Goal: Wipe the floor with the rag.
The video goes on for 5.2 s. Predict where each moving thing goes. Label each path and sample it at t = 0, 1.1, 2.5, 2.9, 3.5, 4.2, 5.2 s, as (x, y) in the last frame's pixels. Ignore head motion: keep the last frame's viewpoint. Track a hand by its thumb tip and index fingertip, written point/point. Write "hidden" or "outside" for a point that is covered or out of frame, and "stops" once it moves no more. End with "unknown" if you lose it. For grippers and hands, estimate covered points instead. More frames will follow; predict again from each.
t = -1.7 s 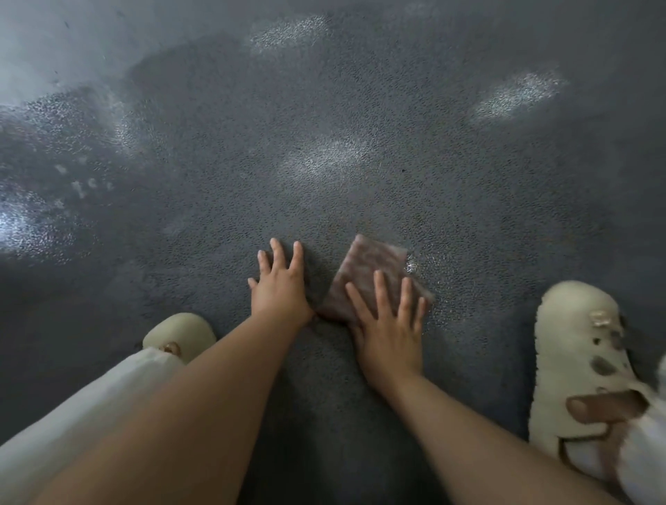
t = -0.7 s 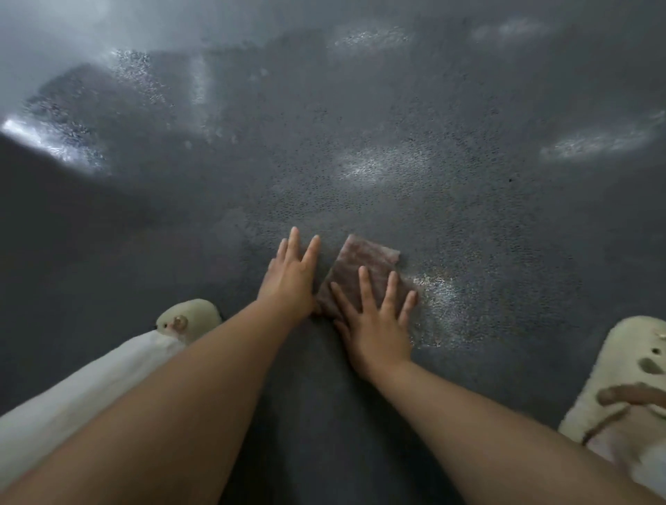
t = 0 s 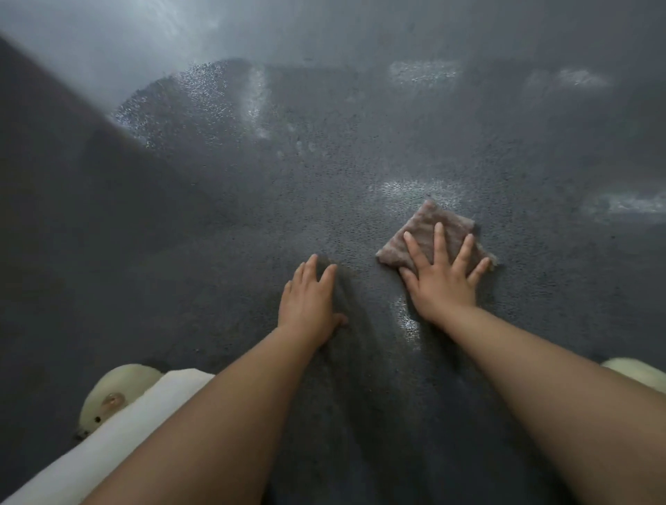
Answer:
brownish-pink rag: (435, 245) (452, 280) (288, 205) (311, 117) (238, 273) (267, 299) (244, 339)
left hand: (345, 312)/(332, 255) (272, 310)/(279, 269) (242, 275)/(219, 241) (242, 275)/(222, 241) (200, 282)/(192, 257) (224, 304)/(210, 283) (232, 304)/(246, 276)
right hand: (398, 262)/(406, 227) (412, 282)/(437, 257) (271, 232)/(264, 201) (284, 131)/(290, 111) (229, 317)/(230, 304) (238, 351)/(251, 327) (254, 310)/(250, 304)

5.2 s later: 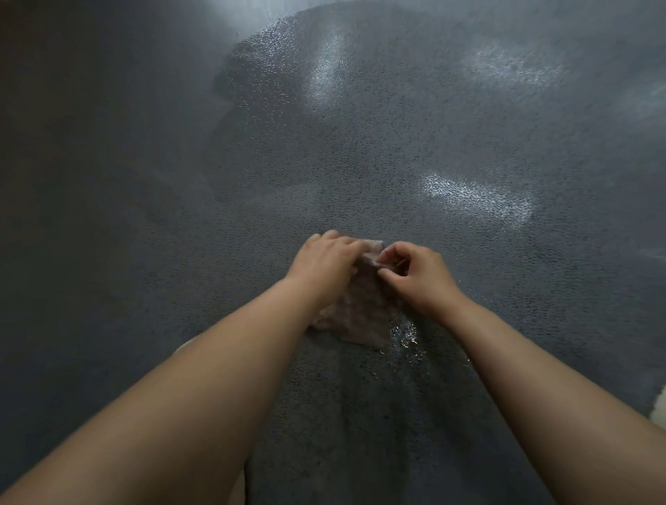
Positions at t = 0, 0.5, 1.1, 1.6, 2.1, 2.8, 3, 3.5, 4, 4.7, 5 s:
brownish-pink rag: (361, 297) (354, 281) (313, 254) (338, 182) (207, 227) (193, 265) (249, 269) (341, 253) (387, 320) (379, 244) (514, 319)
left hand: (357, 258)/(373, 233) (349, 257)/(317, 232) (351, 263)/(316, 229) (359, 188)/(349, 155) (231, 212)/(198, 206) (210, 254)/(178, 246) (278, 259)/(247, 249) (356, 265)/(351, 227) (423, 339)/(400, 304) (414, 254)/(392, 220) (525, 347)/(535, 307)
right hand: (378, 270)/(375, 263) (387, 249)/(387, 236) (378, 241)/(379, 215) (382, 213)/(396, 187) (379, 224)/(391, 187) (382, 223)/(394, 189) (402, 227)/(415, 198) (450, 272)/(466, 256) (492, 310)/(503, 290) (523, 321)/(526, 300) (553, 329)/(556, 309)

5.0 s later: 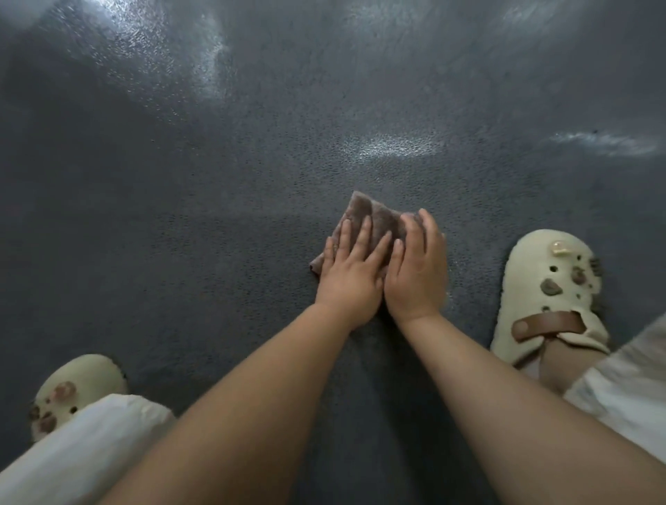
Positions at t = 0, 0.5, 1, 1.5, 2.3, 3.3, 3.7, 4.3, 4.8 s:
brownish-pink rag: (373, 239) (364, 221) (379, 182) (410, 243) (539, 237) (622, 257) (526, 244) (553, 314) outside
left hand: (387, 261)/(389, 222) (300, 274)/(287, 209) (322, 289)/(301, 211) (320, 278)/(305, 225) (407, 294)/(411, 230) (434, 330)/(413, 234) (431, 328)/(412, 236) (440, 321)/(455, 241) (535, 341)/(565, 271)
right hand: (401, 236)/(406, 218) (309, 250)/(337, 198) (357, 209)/(355, 169) (371, 263)/(378, 223) (499, 245)/(518, 213) (577, 254)/(603, 232) (489, 253)/(507, 218) (514, 328)/(513, 298) outside

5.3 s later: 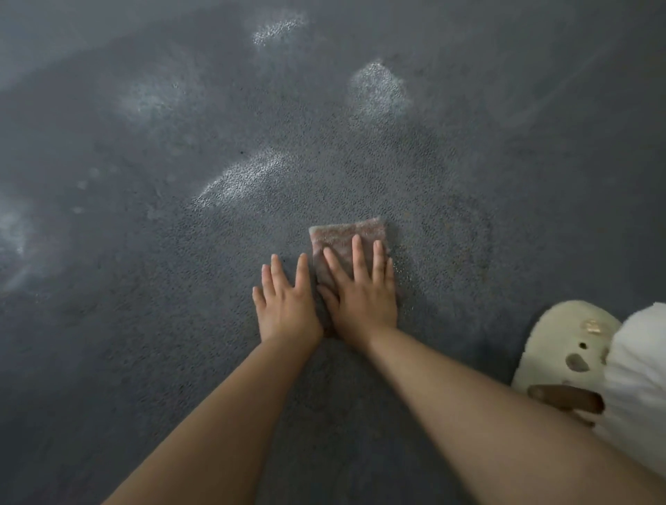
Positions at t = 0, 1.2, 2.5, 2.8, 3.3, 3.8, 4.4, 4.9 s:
brownish-pink rag: (350, 266) (379, 118) (507, 228) (462, 207) (425, 168) (428, 133) (520, 161) (555, 147)
left hand: (318, 308)/(295, 247) (359, 301)/(330, 228) (391, 336)/(367, 260) (409, 304)/(369, 262) (424, 295)/(391, 225) stops
right hand: (320, 283)/(329, 260) (359, 137)/(366, 104) (464, 228)/(494, 205) (428, 223)/(432, 189) (398, 188)/(396, 155) (408, 147)/(406, 116) (481, 174)/(495, 145) (523, 159)/(539, 133)

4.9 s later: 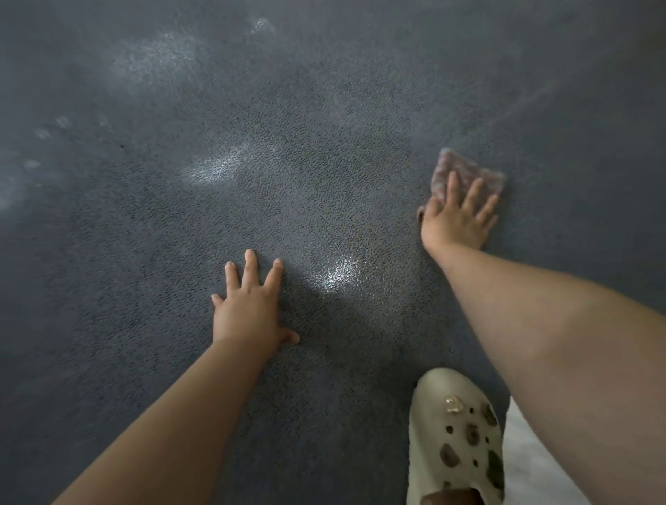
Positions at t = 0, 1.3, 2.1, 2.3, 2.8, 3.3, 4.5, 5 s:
brownish-pink rag: (464, 190) (139, 281) (254, 323) (261, 366) (27, 473) outside (32, 461) (16, 482)
left hand: (298, 333)/(276, 251) (93, 470)/(2, 392) outside/(14, 451) outside/(20, 454) outside outside (7, 502)/(2, 464) (61, 496)/(61, 444)
right hand: (436, 197)/(457, 172) (113, 312)/(106, 272) (253, 340)/(259, 298) (247, 385)/(269, 342) outside/(9, 464) outside (66, 461)/(67, 433) (64, 406)/(57, 378)

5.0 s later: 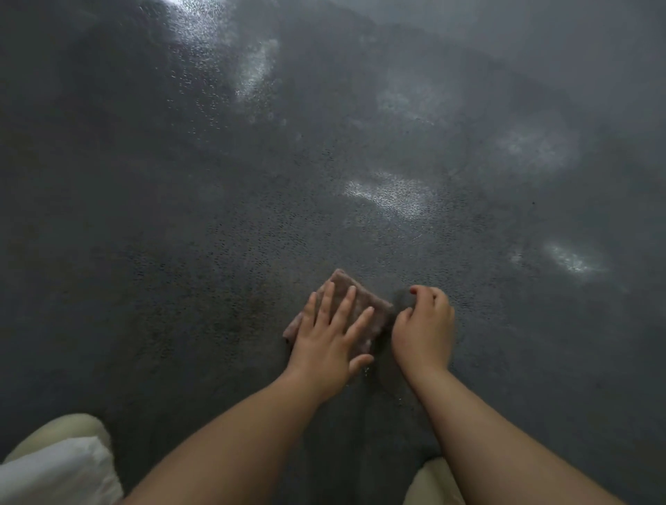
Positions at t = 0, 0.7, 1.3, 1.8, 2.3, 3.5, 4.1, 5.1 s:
brownish-pink rag: (338, 318) (283, 189) (342, 281) (231, 255) (236, 203) (18, 214) (236, 268) (225, 327)
left hand: (368, 357)/(359, 319) (307, 197)/(299, 163) (363, 306)/(371, 279) (244, 278)/(242, 241) (264, 217)/(264, 181) (53, 208)/(7, 193) (263, 284)/(258, 251) (259, 343)/(252, 300)
right hand: (411, 312)/(412, 291) (378, 280)/(402, 258) (400, 283)/(408, 268) (296, 248)/(312, 226) (300, 187)/(312, 170) (235, 253)/(247, 217) (283, 276)/(299, 245) (261, 358)/(280, 314)

